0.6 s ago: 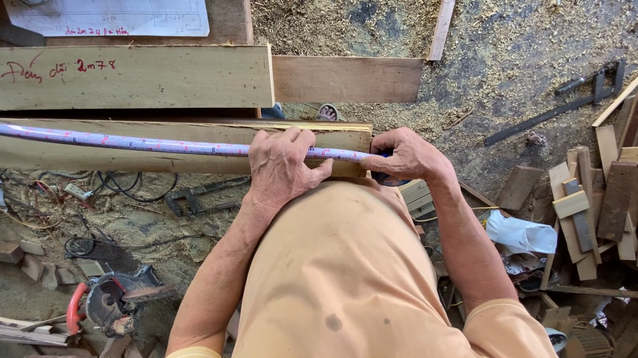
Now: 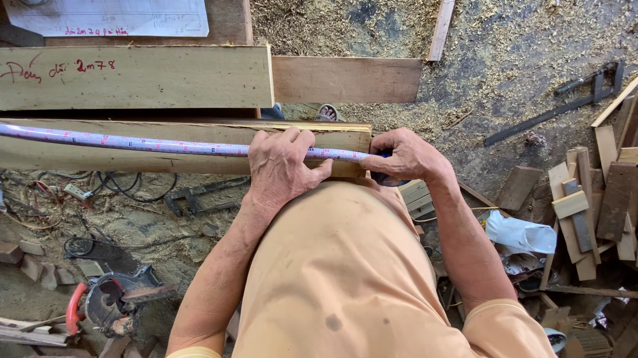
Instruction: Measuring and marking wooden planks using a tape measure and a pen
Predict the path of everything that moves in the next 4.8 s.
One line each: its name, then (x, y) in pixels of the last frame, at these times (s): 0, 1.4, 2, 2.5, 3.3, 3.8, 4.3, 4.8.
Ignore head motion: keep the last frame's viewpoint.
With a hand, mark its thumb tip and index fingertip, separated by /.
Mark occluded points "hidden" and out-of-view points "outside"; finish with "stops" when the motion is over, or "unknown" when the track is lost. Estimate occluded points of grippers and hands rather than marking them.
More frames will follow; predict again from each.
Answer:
blue tape measure: (387, 173) (386, 174) (409, 204) (379, 291) (333, 301) (342, 295) (328, 298) (311, 303)
left hand: (330, 160)/(308, 149) (325, 159)/(309, 149) (315, 182)/(314, 172) (260, 260)/(269, 245) (220, 272)/(236, 260) (242, 253)/(242, 239) (260, 253)/(254, 255) (185, 242)/(178, 256)
right hand: (361, 169)/(375, 170) (360, 168)/(376, 171) (372, 198)/(378, 196) (359, 281)/(363, 274) (309, 297)/(304, 277) (312, 287)/(309, 265) (301, 282)/(301, 272) (314, 294)/(303, 275)

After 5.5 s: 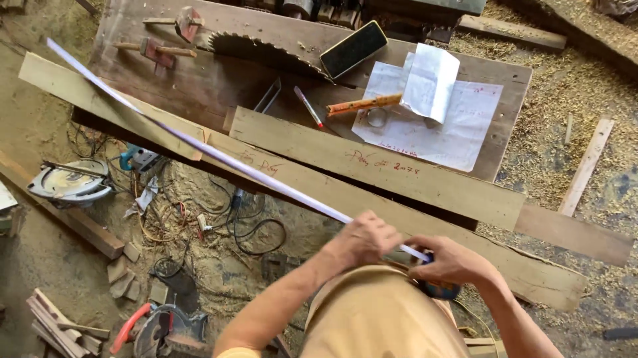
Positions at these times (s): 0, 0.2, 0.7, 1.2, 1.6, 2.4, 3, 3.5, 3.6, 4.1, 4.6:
blue tape measure: (438, 279) (423, 257) (312, 196) (246, 144) (251, 141) stops
white and red marker pen: (309, 107) (309, 107) (309, 107) (309, 107) (307, 106) (369, 185) (445, 197) (436, 199) (437, 200) (439, 199) (397, 201)
left hand: (389, 236)/(384, 242) (363, 215)/(361, 216) (294, 173)/(294, 176) (258, 161)/(260, 117) (256, 155)/(262, 125) (341, 191)/(334, 189) (323, 165)/(317, 165) (328, 164)/(322, 164) (328, 164)/(322, 164) (327, 164)/(322, 164) (344, 175)/(350, 172)
right hand: (412, 274)/(403, 248) (393, 253)/(387, 220) (288, 193)/(289, 159) (244, 133)/(255, 120) (309, 112)/(312, 107) (391, 158)/(371, 191) (434, 189)/(436, 186) (426, 189)/(429, 187) (427, 190)/(431, 187) (433, 190)/(435, 186) (384, 192)/(387, 191)

